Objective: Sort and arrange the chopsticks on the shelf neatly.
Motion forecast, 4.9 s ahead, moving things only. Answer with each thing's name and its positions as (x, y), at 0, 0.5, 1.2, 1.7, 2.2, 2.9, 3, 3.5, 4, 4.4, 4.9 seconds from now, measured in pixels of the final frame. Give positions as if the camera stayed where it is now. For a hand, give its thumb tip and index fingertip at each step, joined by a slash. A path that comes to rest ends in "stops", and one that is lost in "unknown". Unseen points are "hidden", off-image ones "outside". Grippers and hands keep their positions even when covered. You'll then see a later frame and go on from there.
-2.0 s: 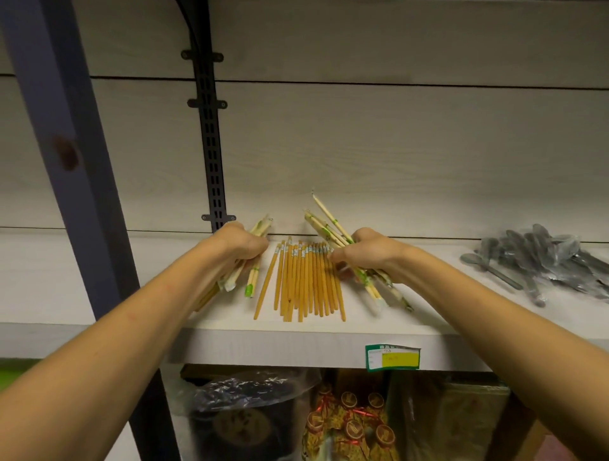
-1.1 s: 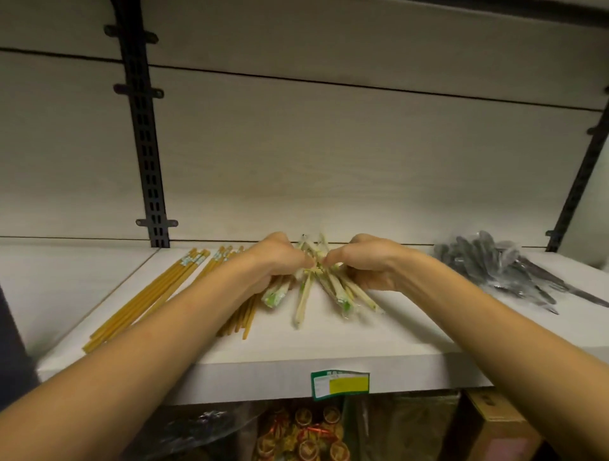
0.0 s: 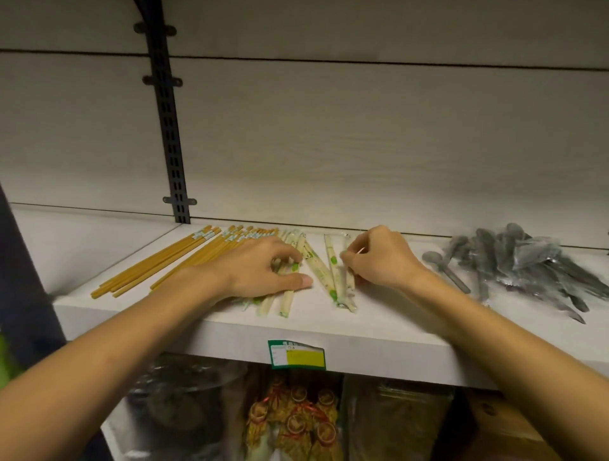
bunch of wrapped disposable chopsticks: (284, 276) (271, 266) (267, 260) (265, 260) (263, 262) (256, 258) (258, 259) (238, 273) (216, 269) stops
bunch of wrapped disposable chopsticks: (338, 273) (340, 272) (345, 270) (348, 276) (349, 279) (319, 275) (317, 275) (307, 274) (290, 273) (291, 271) (283, 275)
large bunch of yellow wooden chopsticks: (214, 257) (214, 257) (214, 257) (214, 257) (214, 257) (214, 257) (214, 257) (214, 257) (202, 264) (193, 261) (177, 264)
small bunch of yellow wooden chopsticks: (157, 261) (157, 261) (157, 261) (157, 261) (157, 261) (157, 261) (157, 261) (157, 261) (168, 253) (161, 251) (144, 255)
left hand: (311, 278)/(305, 259) (307, 274)/(313, 270) (310, 272)/(318, 260) (308, 271)/(315, 259) (309, 275)/(326, 268) (302, 283)/(308, 263) (303, 281)/(310, 261) (272, 261)/(284, 245) (196, 266)/(198, 247) (215, 275)/(232, 251) (195, 291)/(220, 265)
right hand: (344, 251)/(349, 261) (338, 271)/(326, 261) (316, 268)/(329, 269) (342, 285)/(333, 258) (342, 291)/(333, 264) (299, 296)/(304, 263) (291, 288)/(301, 253) (274, 291)/(285, 256) (246, 286)/(251, 259) (253, 277)/(258, 254) (247, 288)/(253, 261)

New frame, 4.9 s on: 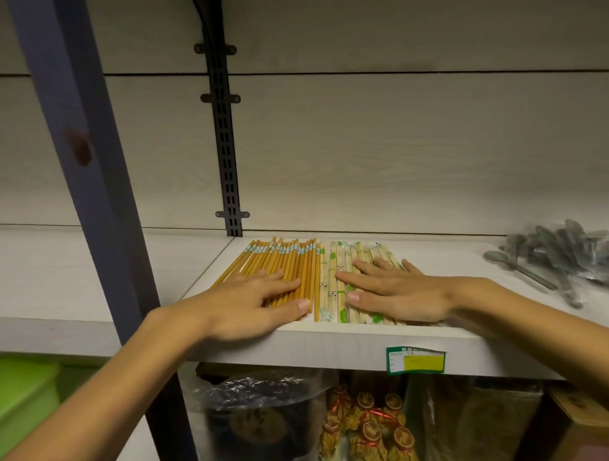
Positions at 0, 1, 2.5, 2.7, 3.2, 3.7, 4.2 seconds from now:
small bunch of yellow wooden chopsticks: (238, 271) (240, 271) (252, 271) (250, 268) (250, 268) (256, 271) (260, 273)
left hand: (307, 303)/(307, 276) (285, 279)/(263, 260) (334, 314)/(333, 281) (331, 283)/(331, 268) (322, 280)/(329, 266) (309, 296)/(303, 265) (308, 289)/(304, 263)
right hand: (349, 297)/(335, 270) (358, 294)/(346, 270) (361, 290)/(343, 271) (373, 266)/(353, 257) (371, 275)/(350, 262) (343, 296)/(324, 268) (334, 294)/(321, 273)

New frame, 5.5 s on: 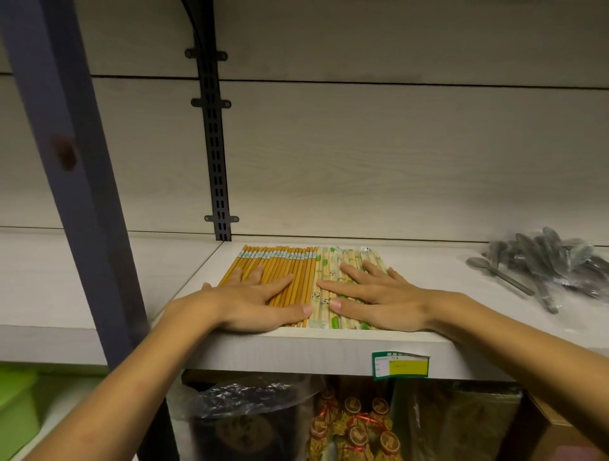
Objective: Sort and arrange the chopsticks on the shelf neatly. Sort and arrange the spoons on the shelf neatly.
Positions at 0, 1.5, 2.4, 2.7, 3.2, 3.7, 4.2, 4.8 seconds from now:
bunch of wrapped disposable chopsticks: (364, 287) (421, 276) stops
large bunch of yellow wooden chopsticks: (284, 285) (320, 257) (320, 257) (320, 257) (320, 257) (320, 257) (320, 257) hidden
pile of wrapped gray plastic spoons: (540, 263) (606, 268) stops
metal spoon: hidden hidden outside outside outside outside (603, 231) (546, 252)
left hand: (311, 312)/(294, 276) (605, 291)/(561, 262) (555, 264)/(543, 270) (571, 266)/(553, 271) (571, 264)/(556, 267) (568, 263)/(552, 265) (594, 220)/(590, 240) (555, 247)/(549, 252)
right hand: (334, 306)/(316, 282) outside/(606, 262) outside outside outside outside outside outside

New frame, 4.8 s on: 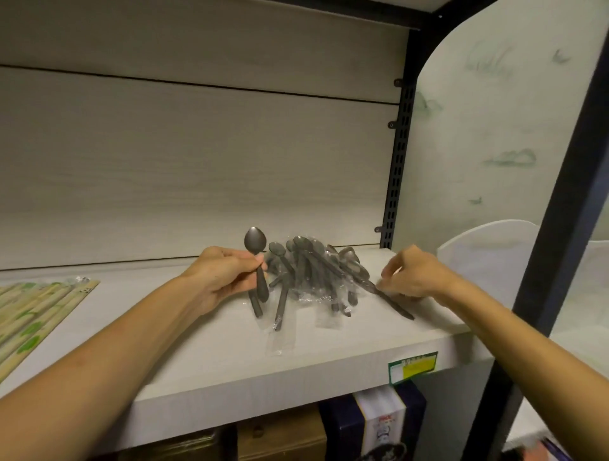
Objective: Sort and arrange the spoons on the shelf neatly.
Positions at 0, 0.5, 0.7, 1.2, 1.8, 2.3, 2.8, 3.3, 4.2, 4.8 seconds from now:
metal spoon: (259, 263) (261, 267) (264, 269) (272, 259) (264, 259) (272, 262) (270, 258) (267, 252) (253, 247) (210, 257)
metal spoon: (381, 278) (383, 284) (385, 283) (289, 270) (267, 257) (274, 260) (270, 258) (267, 253) (253, 247) (210, 257)
metal spoon: hidden hidden hidden hidden hidden (359, 273) (356, 242) (281, 242) (256, 247) (212, 257)
left hand: (264, 258)/(264, 262) (268, 265)/(267, 266) (269, 265)/(268, 262) (274, 254)/(273, 247) (267, 252)/(270, 255) (271, 254)/(281, 261) (273, 245)/(277, 251) (265, 239)/(267, 243) (249, 235)/(259, 237) (216, 247)/(221, 245)
right hand: (380, 284)/(382, 288) (384, 297)/(396, 283) (390, 290)/(394, 290) (282, 272)/(286, 274) (293, 253)/(290, 257) (345, 266)/(362, 285) (358, 246)/(363, 261) (289, 250)/(294, 253) (257, 252)/(256, 265) (352, 232)/(345, 239)

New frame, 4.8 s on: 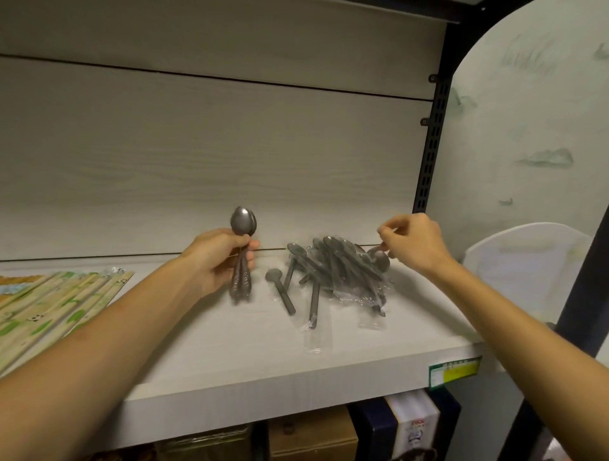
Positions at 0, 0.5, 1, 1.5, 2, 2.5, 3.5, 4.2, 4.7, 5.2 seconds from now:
metal spoon: (242, 252) (249, 260) (251, 264) (273, 249) (282, 260) (280, 263) (278, 258) (281, 258) (272, 258) (276, 266)
metal spoon: (242, 252) (249, 260) (251, 264) (273, 249) (282, 260) (280, 263) (278, 258) (281, 258) (272, 258) (276, 266)
metal spoon: (244, 252) (249, 260) (251, 264) (273, 249) (282, 260) (280, 263) (278, 258) (281, 258) (272, 258) (276, 266)
metal spoon: (380, 260) (384, 260) (381, 262) (405, 234) (286, 257) (280, 262) (278, 257) (280, 257) (272, 257) (277, 265)
metal spoon: hidden hidden hidden (374, 258) (374, 258) (374, 258) (360, 216) (280, 255) (272, 257) (277, 265)
left hand: (248, 242)/(253, 240) (259, 242)/(263, 248) (259, 252)/(266, 250) (277, 236)/(278, 237) (288, 244)/(287, 242) (284, 251)/(285, 252) (281, 245)/(282, 250) (280, 241)/(282, 248) (273, 247)/(277, 249) (278, 254)/(282, 256)
right hand: (384, 230)/(376, 238) (376, 256)/(387, 259) (369, 261)/(384, 271) (397, 211)/(399, 211) (284, 225)/(295, 225) (357, 214)/(365, 226) (361, 221)/(361, 225) (272, 252)/(285, 260) (380, 237)/(383, 242) (373, 254)/(385, 262)

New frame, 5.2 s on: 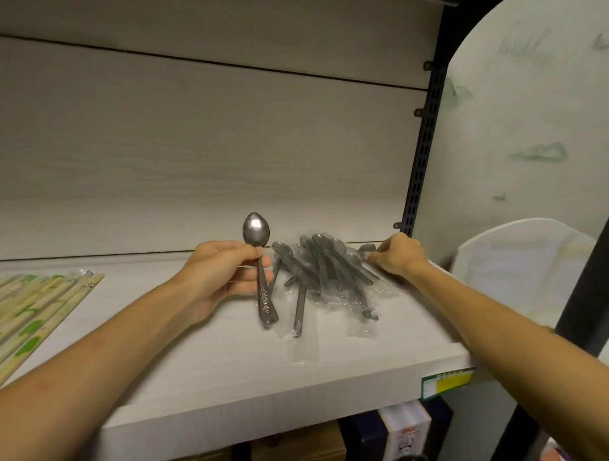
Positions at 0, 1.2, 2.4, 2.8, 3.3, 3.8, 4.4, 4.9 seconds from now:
metal spoon: (260, 267) (261, 258) (255, 270) (248, 268) (252, 268) (260, 268) (148, 297) (120, 292)
metal spoon: (260, 267) (261, 258) (255, 270) (248, 268) (252, 268) (260, 268) (148, 297) (120, 292)
metal spoon: (260, 267) (261, 258) (255, 270) (248, 268) (252, 268) (260, 268) (148, 297) (120, 292)
metal spoon: (260, 267) (261, 258) (255, 270) (248, 268) (252, 268) (260, 268) (148, 297) (120, 292)
metal spoon: (260, 267) (259, 258) (253, 271) (246, 269) (251, 268) (259, 268) (146, 298) (114, 292)
metal spoon: (367, 254) (272, 255) (251, 266) (250, 257) (251, 266) (259, 269) (146, 299) (112, 293)
left hand: (261, 255)/(266, 257) (264, 243)/(271, 241) (266, 263)/(267, 260) (263, 247)/(270, 261) (262, 261)/(269, 259) (263, 269)/(263, 260) (153, 297)/(146, 300) (121, 277)/(121, 281)
right hand: (363, 252)/(376, 260) (275, 212)/(281, 218) (274, 224)/(278, 234) (279, 218)/(279, 230) (272, 228)/(280, 226) (279, 234)/(283, 221) (214, 245)/(211, 231) (207, 242)/(203, 237)

